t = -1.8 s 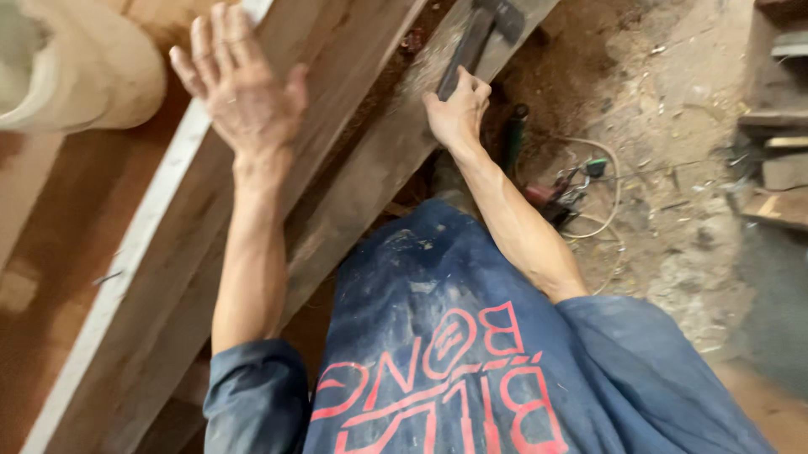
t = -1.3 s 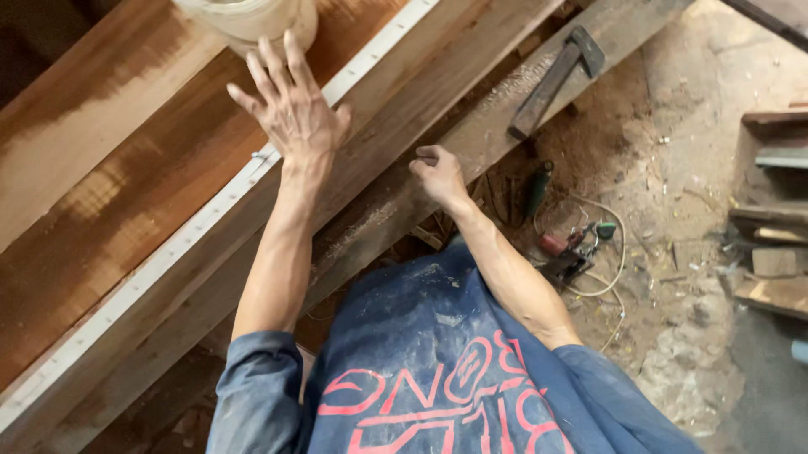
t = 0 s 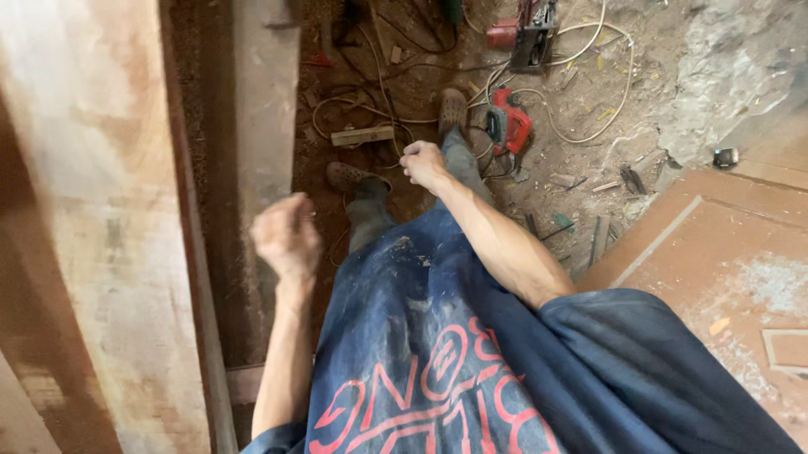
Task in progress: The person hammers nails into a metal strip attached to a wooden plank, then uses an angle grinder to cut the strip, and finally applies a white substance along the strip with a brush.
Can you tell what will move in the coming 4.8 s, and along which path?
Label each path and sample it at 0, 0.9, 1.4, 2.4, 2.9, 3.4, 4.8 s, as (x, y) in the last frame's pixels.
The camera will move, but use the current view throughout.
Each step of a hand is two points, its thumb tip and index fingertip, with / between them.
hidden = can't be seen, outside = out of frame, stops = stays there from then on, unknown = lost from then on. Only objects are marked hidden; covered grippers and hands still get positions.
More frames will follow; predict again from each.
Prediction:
teal angle grinder: (451, 10) outside outside (289, 1) (171, 31) outside (156, 0)
long wooden plank with nailed pale edge: (107, 227) (107, 227) (107, 227) (107, 227) (107, 227) (107, 227) (113, 152)
left hand: (305, 203)/(300, 202) (449, 66)/(445, 63) (427, 132)/(423, 131) (370, 93)/(281, 69) (279, 177)/(271, 142) (195, 139)/(90, 109) (93, 98)/(1, 97)
right hand: (400, 158)/(402, 149) (443, 16)/outside (444, 4)/(436, 23) (301, 18)/(282, 37) (146, 62)/(120, 33) outside (126, 14)/(122, 1)

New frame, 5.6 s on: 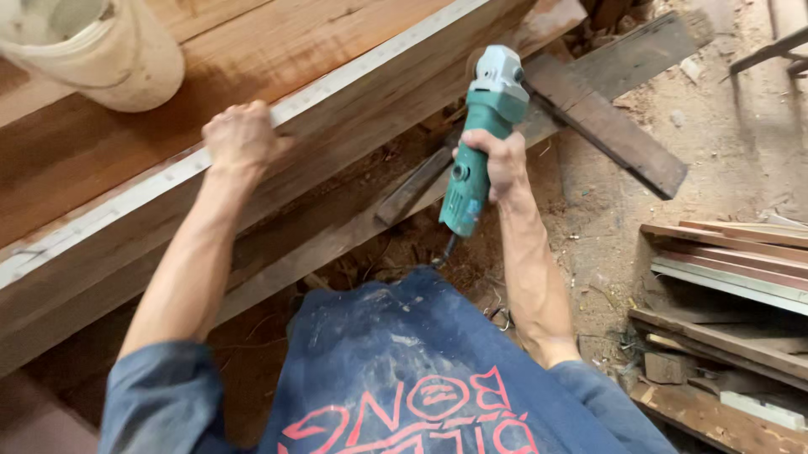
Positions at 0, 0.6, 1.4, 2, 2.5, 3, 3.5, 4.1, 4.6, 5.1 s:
teal angle grinder: (481, 141) (508, 76) (509, 71) (509, 68) (509, 61) (510, 62) (520, 51) (510, 51) (488, 95) (240, 224)
long wooden plank with nailed pale edge: (284, 158) (302, 144) (301, 140) (300, 138) (299, 137) (299, 138) (301, 136) (280, 153) (159, 208) (160, 213)
left hand: (295, 144)/(255, 130) (333, 112)/(296, 109) (331, 107)/(296, 107) (331, 108)/(296, 107) (335, 111)/(294, 107) (328, 111)/(296, 107) (319, 105)/(299, 106) (318, 106)/(307, 98) (292, 129)/(267, 118) outside
right hand: (472, 134)/(471, 133) (496, 63)/(496, 66) (499, 48)/(498, 52) (499, 45)/(499, 51) (499, 38)/(499, 44) (494, 38)/(495, 42) (505, 26)/(513, 18) (485, 36)/(497, 26) (472, 83)/(475, 86) (210, 235)/(228, 208)

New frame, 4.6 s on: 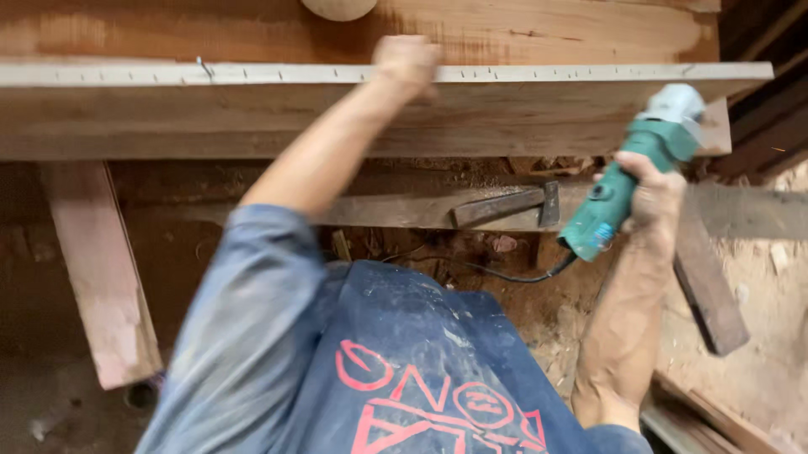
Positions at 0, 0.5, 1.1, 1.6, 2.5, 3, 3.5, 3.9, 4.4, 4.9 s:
teal angle grinder: (631, 170) (365, 154) (253, 161) (234, 163) (244, 152) (267, 164) (253, 153) (261, 276) (260, 359) outside
long wooden plank with nailed pale edge: (290, 103) (271, 106) (244, 110) (234, 106) (211, 101) (216, 106) (227, 100) (199, 98) (154, 94) (75, 102)
left hand: (435, 102)/(419, 81) (130, 30)/(108, 68) (130, 51)/(125, 80) (131, 49)/(128, 79) (116, 47)/(120, 68) (126, 54)/(125, 82) (133, 48)/(133, 74) (113, 41)/(104, 52) (56, 85)/(15, 20) outside
right hand: (625, 152)/(623, 156) (339, 148)/(361, 135) (222, 158)/(251, 147) (200, 164)/(231, 146) (220, 155)/(249, 149) (235, 166)/(274, 150) (218, 158)/(260, 133) (230, 265)/(266, 247) (255, 344)/(259, 333) outside/(7, 273)

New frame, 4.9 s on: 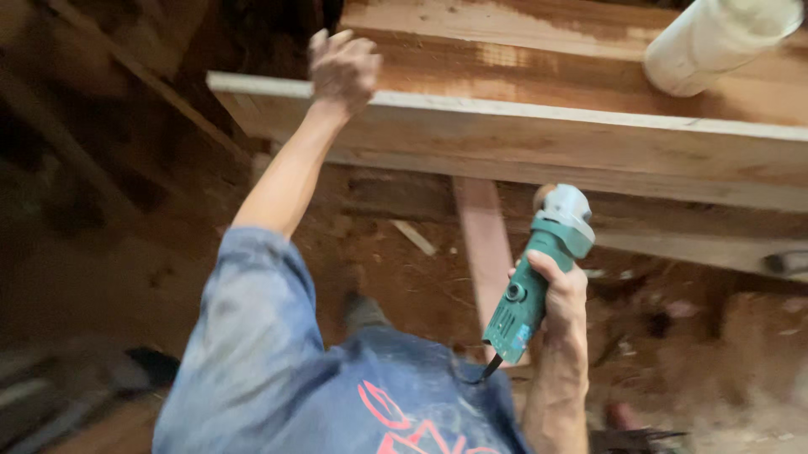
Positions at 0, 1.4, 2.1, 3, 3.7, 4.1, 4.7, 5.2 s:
teal angle grinder: (538, 271) (368, 156) (355, 159) (395, 170) (378, 149) (356, 151) (354, 153) (447, 199)
long wooden plank with nailed pale edge: (606, 141) (541, 117) (536, 116) (522, 115) (529, 116) (523, 115) (530, 114) (548, 131)
left hand: (376, 49)/(369, 44) (290, 82)/(288, 101) (288, 81)/(284, 96) (288, 81)/(283, 98) (284, 85)/(279, 98) (278, 86)/(274, 102) (282, 82)/(278, 97) (320, 66)/(318, 74)
right hand: (533, 254)/(528, 255) (347, 149)/(365, 149) (334, 158)/(351, 152) (373, 162)/(388, 161) (352, 147)/(379, 140) (331, 154)/(363, 145) (329, 158)/(366, 145) (447, 192)/(449, 182)

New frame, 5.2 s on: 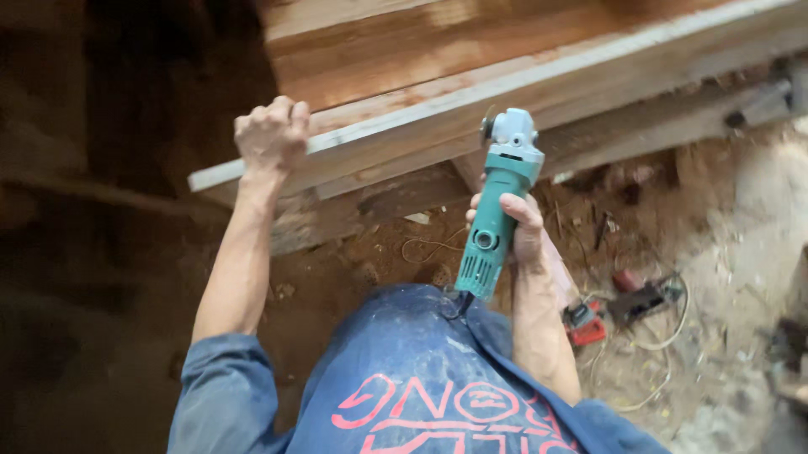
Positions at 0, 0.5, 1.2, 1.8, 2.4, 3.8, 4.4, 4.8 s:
teal angle grinder: (500, 202) (575, 224) (629, 328) outside outside outside outside (558, 400)
long wooden plank with nailed pale edge: (555, 95) (451, 152) stops
left hand: (299, 110)/(296, 118) (427, 141)/(424, 144) (551, 325)/(540, 319) (571, 395)/(562, 387) (593, 359)/(589, 349) outside (563, 389)/(557, 394) (526, 403)/(532, 405)
right hand: (506, 199)/(487, 181) (627, 220)/(568, 201) (660, 344)/(637, 323) outside outside outside outside/(579, 438) (572, 407)/(548, 382)

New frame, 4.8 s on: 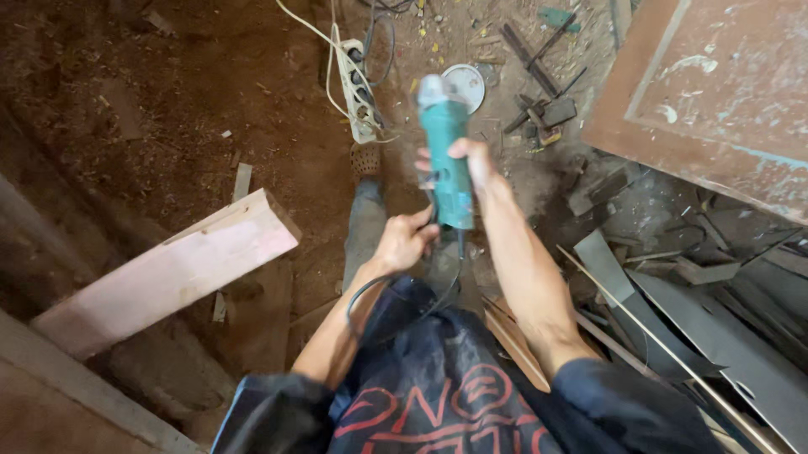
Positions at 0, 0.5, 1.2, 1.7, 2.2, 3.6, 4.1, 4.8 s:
teal angle grinder: (446, 151) (431, 144) (456, 170) (506, 209) (593, 238) outside outside outside
cream power strip: (357, 91) (357, 91) (386, 57) (311, 52) (450, 136) hidden hidden hidden
left hand: (431, 228)/(440, 204) (372, 151)/(362, 145) (393, 104)/(362, 57) (352, 98)/(303, 57) (453, 291)/(466, 271) (770, 323)/(750, 309) outside outside
right hand: (454, 152)/(426, 142) (432, 152)/(412, 147) (467, 184)/(444, 165) (519, 235)/(488, 201) (579, 246)/(570, 204) outside outside outside

